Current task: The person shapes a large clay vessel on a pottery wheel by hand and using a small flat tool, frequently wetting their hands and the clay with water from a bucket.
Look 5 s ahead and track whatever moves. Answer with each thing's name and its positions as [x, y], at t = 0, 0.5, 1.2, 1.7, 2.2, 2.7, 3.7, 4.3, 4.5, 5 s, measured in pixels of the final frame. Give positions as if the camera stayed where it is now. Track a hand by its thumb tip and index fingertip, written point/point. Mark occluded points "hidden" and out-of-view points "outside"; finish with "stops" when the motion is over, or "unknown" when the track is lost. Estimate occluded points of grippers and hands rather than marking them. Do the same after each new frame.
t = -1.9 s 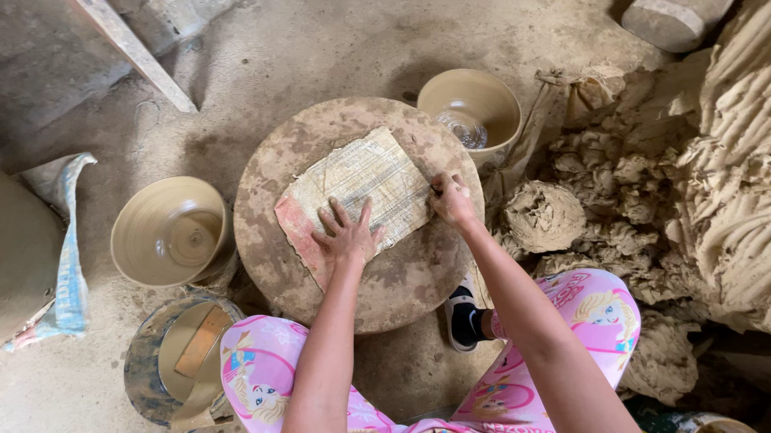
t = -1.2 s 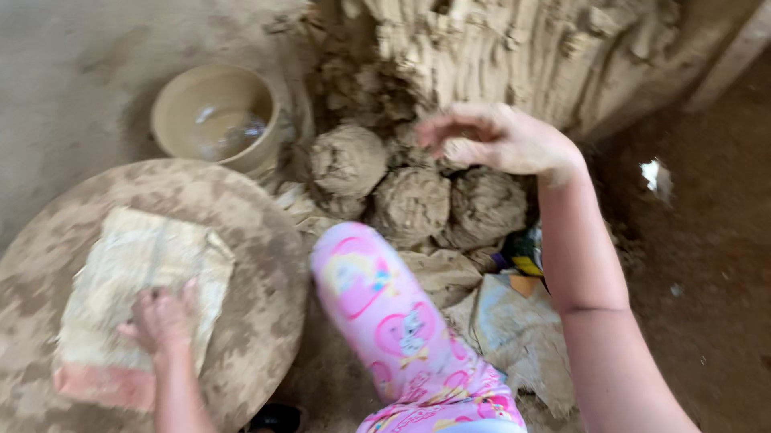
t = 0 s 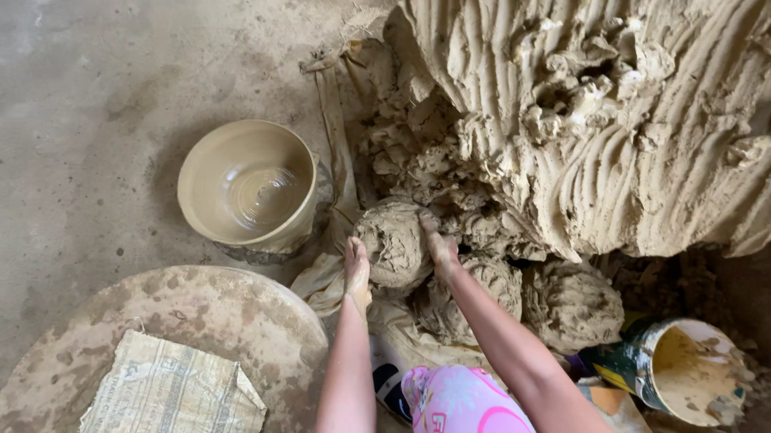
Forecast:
large lump of clay: [393, 243] [379, 236] [364, 216] outside outside outside [185, 421] [182, 428] outside [186, 413]
round pottery wheel: [169, 385] [169, 385] [169, 385] [169, 385] [169, 385] [169, 385] [248, 380] [249, 389] [239, 386] [255, 376]
woven sack mat with red edge: [172, 395] [172, 395] [172, 395] [172, 395] [172, 395] [172, 395] [193, 417] [195, 427] [175, 419] [215, 405]
left hand: [357, 237]/[349, 237] [337, 242]/[349, 242] [326, 243]/[342, 219] outside outside outside [131, 374]/[81, 352] [112, 333]/[63, 303] [20, 401]/outside [115, 372]/[82, 359]
right hand: [423, 219]/[430, 235] [379, 231]/[405, 232] [367, 301]/[386, 256] outside outside [198, 329]/[181, 281] [403, 293]/[398, 284] [387, 305]/[381, 281] [392, 299]/[390, 278] [390, 297]/[383, 274]

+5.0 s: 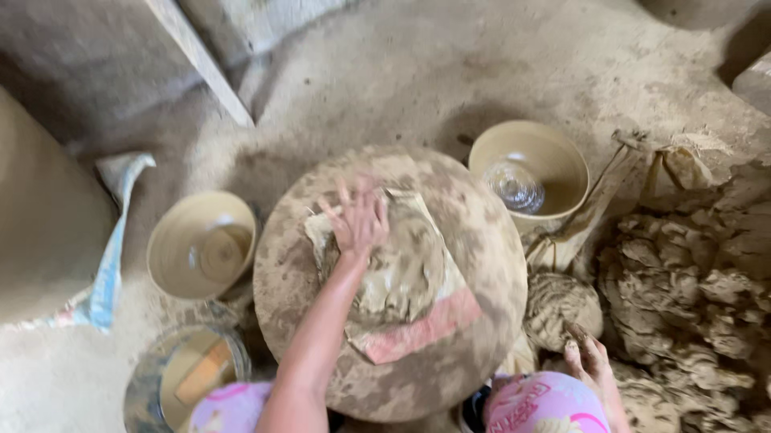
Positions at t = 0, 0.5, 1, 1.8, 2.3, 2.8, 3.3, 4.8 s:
large lump of clay: [385, 261] [392, 262] [388, 261] [397, 273] [387, 261] [379, 265] [382, 261] [391, 259]
left hand: [386, 197]/[374, 172] [413, 199]/[412, 166] [426, 200]/[427, 162] [434, 229]/[428, 194] [433, 225]/[427, 187] [426, 227]/[415, 188] [434, 233]/[423, 190] [390, 234]/[335, 224]
right hand: [568, 339]/[571, 318] [569, 342]/[574, 320] [575, 340]/[582, 318] [585, 343]/[594, 317] [584, 290]/[594, 266] [514, 223]/[514, 224] [574, 343]/[559, 335] [529, 301]/[529, 293]

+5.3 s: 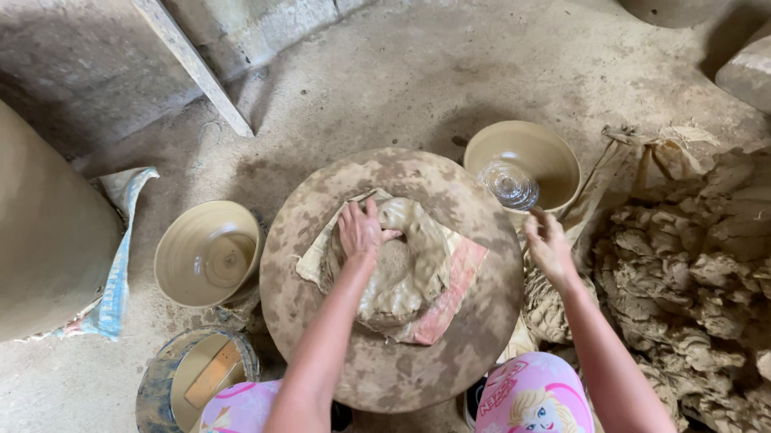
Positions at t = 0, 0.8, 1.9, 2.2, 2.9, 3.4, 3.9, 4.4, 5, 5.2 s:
woven sack mat with red edge: [390, 266] [387, 271] [381, 264] [383, 261] [384, 263] [385, 270] [393, 263] [393, 273] [388, 274] [384, 280]
left hand: [389, 221]/[353, 201] [398, 235]/[357, 206] [405, 239]/[370, 191] [397, 226]/[353, 190] [398, 232]/[362, 191] [402, 233]/[372, 191] [408, 235]/[385, 191] [406, 241]/[388, 187] [392, 228]/[376, 197] [392, 225]/[375, 198]
right hand: [528, 218]/[535, 208] [536, 308]/[540, 283] [533, 252]/[541, 237] [501, 216]/[515, 206] [540, 248]/[541, 233] [506, 272]/[528, 258] [549, 238]/[554, 221] [505, 281]/[532, 262] [512, 223]/[524, 208] [498, 214]/[510, 207]

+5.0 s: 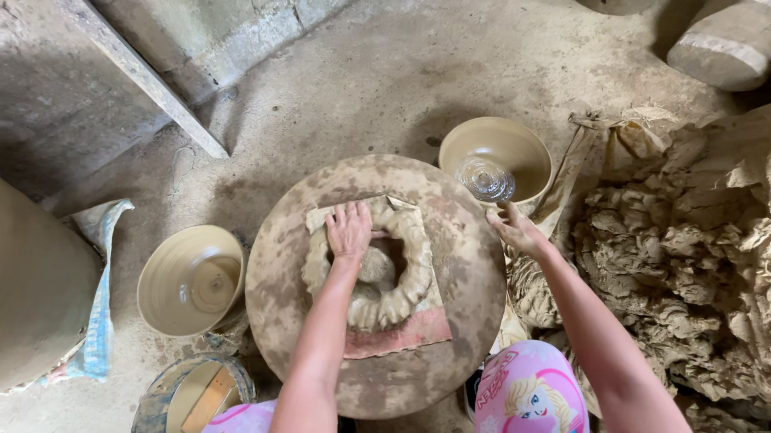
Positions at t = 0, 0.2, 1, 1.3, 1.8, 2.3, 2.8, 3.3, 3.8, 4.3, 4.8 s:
round pottery wheel: [376, 286] [379, 292] [376, 280] [383, 278] [380, 284] [380, 276] stops
woven sack mat with red edge: [377, 277] [373, 282] [367, 269] [379, 261] [379, 269] [376, 267] [371, 263] [373, 255] [380, 257] [381, 267] [371, 269]
left hand: [376, 232]/[358, 204] [376, 228]/[357, 205] [375, 260]/[382, 254] [389, 258]/[390, 259] [377, 241]/[374, 248] [393, 262]/[393, 260] [385, 268]/[385, 270] [384, 266]/[388, 263] [384, 280]/[383, 279] [377, 257]/[382, 255] [383, 278]/[386, 277]
right hand: [488, 215]/[498, 200] [475, 208]/[486, 202] [572, 327]/[557, 319] [560, 326]/[548, 320] [566, 329]/[551, 321] [571, 325]/[555, 317] [566, 321]/[552, 312] [574, 314]/[561, 302] [574, 313]/[559, 301] [592, 304]/[576, 287] [574, 302]/[559, 287]

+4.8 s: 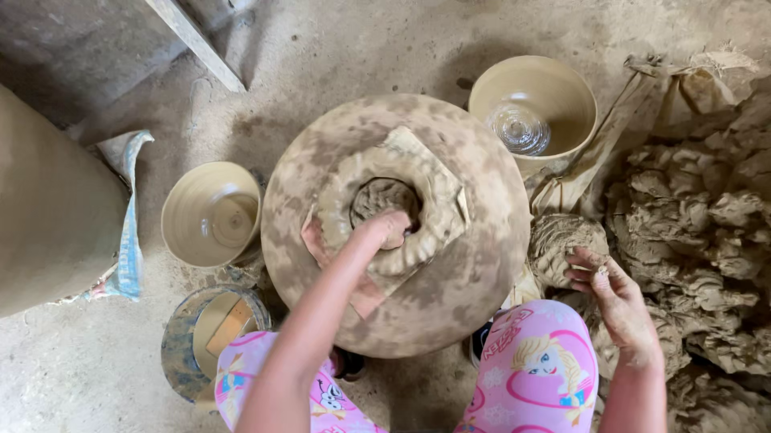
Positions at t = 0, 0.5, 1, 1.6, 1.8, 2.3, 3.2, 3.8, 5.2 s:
round pottery wheel: [395, 226] [399, 224] [392, 225] [395, 221] [394, 223] [403, 213] [405, 209] [402, 212] [384, 232]
woven sack mat with red edge: [385, 221] [389, 217] [384, 214] [392, 211] [395, 218] [398, 213] [401, 203] [396, 210] [378, 223]
left hand: [398, 230]/[401, 229] [399, 210]/[406, 212] [407, 226]/[408, 226] [409, 210]/[410, 209] [409, 211]/[408, 212] [340, 257]/[311, 216] [354, 259]/[321, 214] [347, 257]/[316, 212] [335, 213]/[306, 184]
right hand: [596, 266]/[582, 249] [606, 265]/[592, 250] [596, 265]/[581, 251] [613, 251]/[600, 235] [581, 210]/[574, 187] [514, 173]/[515, 174] [520, 202]/[518, 202] [385, 385]/[378, 374] [408, 220]/[395, 197]

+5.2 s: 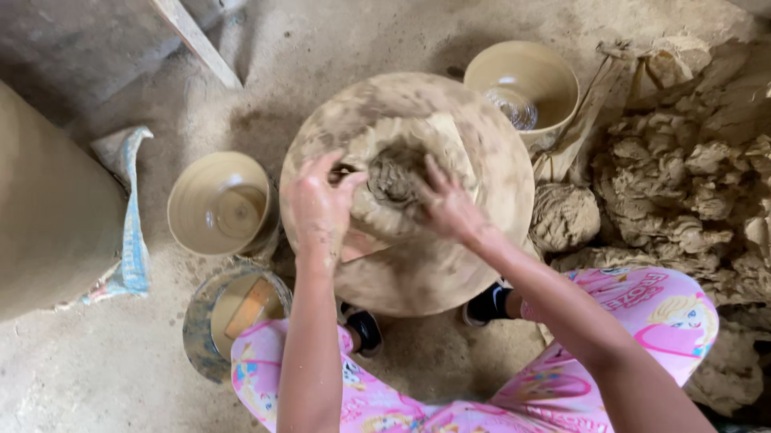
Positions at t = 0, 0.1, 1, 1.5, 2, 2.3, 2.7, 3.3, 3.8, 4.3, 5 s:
large lump of clay: [401, 176] [401, 181] [392, 188] [390, 185] [388, 184] [389, 183] [388, 181] [387, 183] [392, 185] [390, 179] [387, 183]
left hand: [366, 173]/[338, 146] [378, 161]/[353, 132] [393, 184]/[394, 191] [398, 183]/[402, 188] [396, 203]/[395, 206] [398, 199]/[397, 200] [389, 199]/[391, 205] [402, 201]/[402, 204] [394, 187]/[397, 189] [407, 197]/[408, 196] [406, 195]/[406, 194]
right hand: [425, 188]/[412, 165] [441, 155]/[445, 114] [570, 182]/[572, 175] [573, 178]/[576, 164] [688, 186]/[701, 174] [657, 190]/[690, 173] [633, 185]/[653, 164] [606, 188]/[617, 172] [616, 191]/[628, 174] [607, 183]/[614, 169] [538, 165]/[512, 173]

